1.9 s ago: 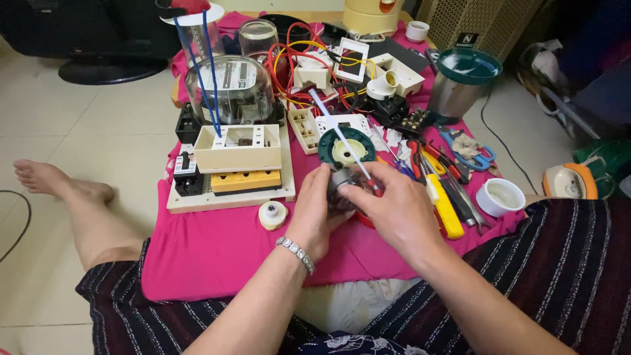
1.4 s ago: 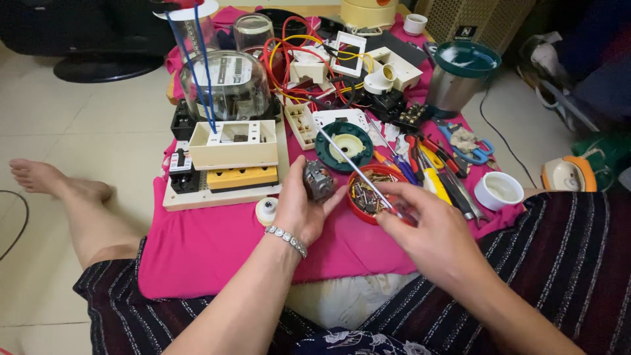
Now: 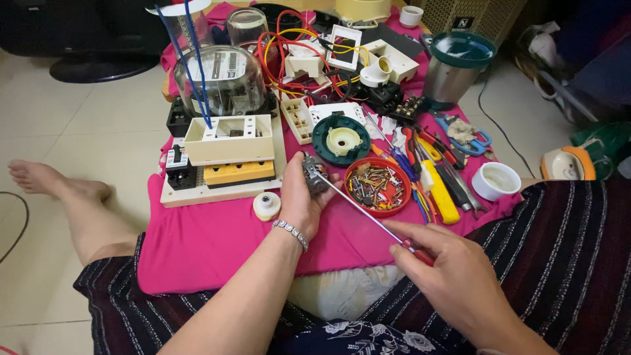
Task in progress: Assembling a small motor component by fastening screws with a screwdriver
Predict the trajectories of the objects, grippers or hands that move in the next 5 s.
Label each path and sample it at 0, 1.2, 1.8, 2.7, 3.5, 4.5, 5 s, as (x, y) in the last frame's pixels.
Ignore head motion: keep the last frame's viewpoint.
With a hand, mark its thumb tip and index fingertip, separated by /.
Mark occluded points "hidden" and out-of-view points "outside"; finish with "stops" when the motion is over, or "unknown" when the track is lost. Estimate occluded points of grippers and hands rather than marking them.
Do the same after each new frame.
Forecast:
long red-handled screwdriver: (375, 219) (376, 219) (381, 215) (382, 224) (389, 235) (387, 233) (382, 241)
right hand: (398, 256)/(387, 230) (399, 255)/(389, 225) (409, 255)/(397, 224) (407, 242)/(399, 248) (414, 242)/(400, 255) (405, 255)/(400, 251) (393, 265)/(387, 257)

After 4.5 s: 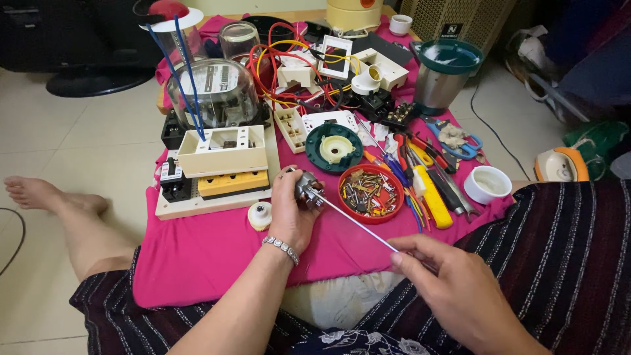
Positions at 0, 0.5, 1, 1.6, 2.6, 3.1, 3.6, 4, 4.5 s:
long red-handled screwdriver: (380, 240) (375, 248) (375, 246) (376, 251) (377, 255) (376, 254) (375, 247) (375, 251) (377, 253)
right hand: (399, 261)/(394, 258) (387, 272)/(381, 264) (385, 269)/(380, 260) (385, 269)/(378, 271) (388, 259)/(377, 261) (393, 248)/(369, 254) (386, 262)/(379, 267) (383, 265)/(378, 264) (390, 250)/(378, 267)

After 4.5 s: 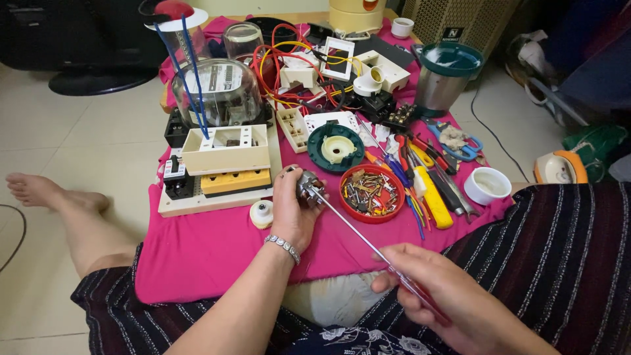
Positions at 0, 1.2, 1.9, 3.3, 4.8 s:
right hand: (391, 250)/(379, 266) (380, 267)/(377, 257) (389, 261)/(377, 258) (394, 245)/(375, 260) (382, 265)/(377, 263)

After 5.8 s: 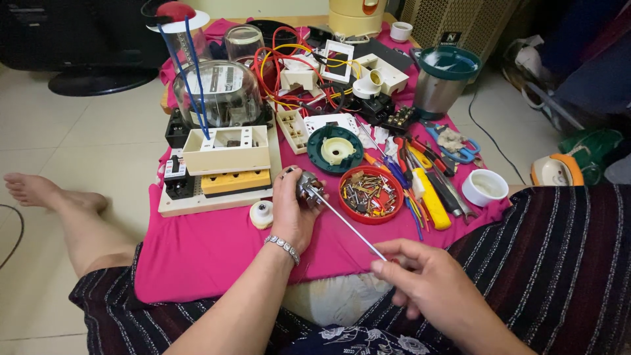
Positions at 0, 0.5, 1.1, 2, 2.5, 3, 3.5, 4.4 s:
long red-handled screwdriver: (375, 249) (375, 253) (373, 248) (376, 244) (373, 244) (370, 243) (367, 245) (362, 245)
right hand: (377, 266)/(370, 258) (379, 263)/(370, 262) (376, 261)/(372, 262) (397, 245)/(375, 259) (396, 246)/(378, 258) (385, 257)/(371, 253) (395, 248)/(363, 256) (385, 252)/(371, 262)

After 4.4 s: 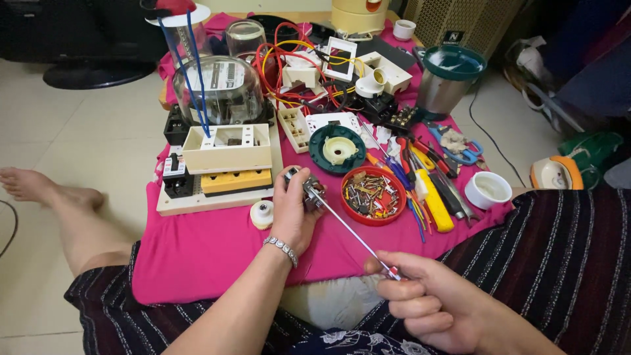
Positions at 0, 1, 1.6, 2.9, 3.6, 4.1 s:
small metal electric motor: (310, 191) (318, 180) (318, 197) (310, 194) (312, 199) (316, 202)
long red-handled screwdriver: (368, 248) (392, 156) hidden (378, 163) stops
cream plastic mounting disc: (338, 151) (338, 151) (338, 151) (329, 149) (315, 167) (316, 183)
left hand: (303, 172)/(299, 165) (303, 157)/(319, 164) (311, 166)/(327, 186) (292, 181)/(324, 187) (294, 177)/(323, 193) (299, 175)/(322, 194)
right hand: (388, 254)/(374, 264) (400, 166)/(395, 152) (363, 165)/(360, 163) (326, 163)/(330, 163) (326, 181)/(331, 178) (336, 196)/(334, 188)

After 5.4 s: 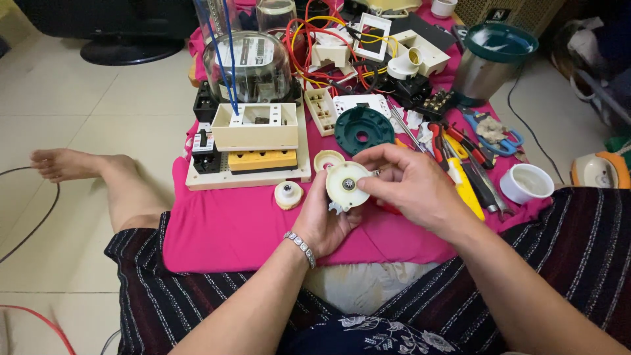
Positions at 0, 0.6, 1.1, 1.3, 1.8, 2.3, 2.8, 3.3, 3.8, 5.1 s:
left hand: (334, 162)/(349, 178) (340, 156)/(359, 169) (323, 152)/(357, 153) (330, 151)/(357, 155) (351, 181)/(351, 159) (346, 177)/(351, 157) stops

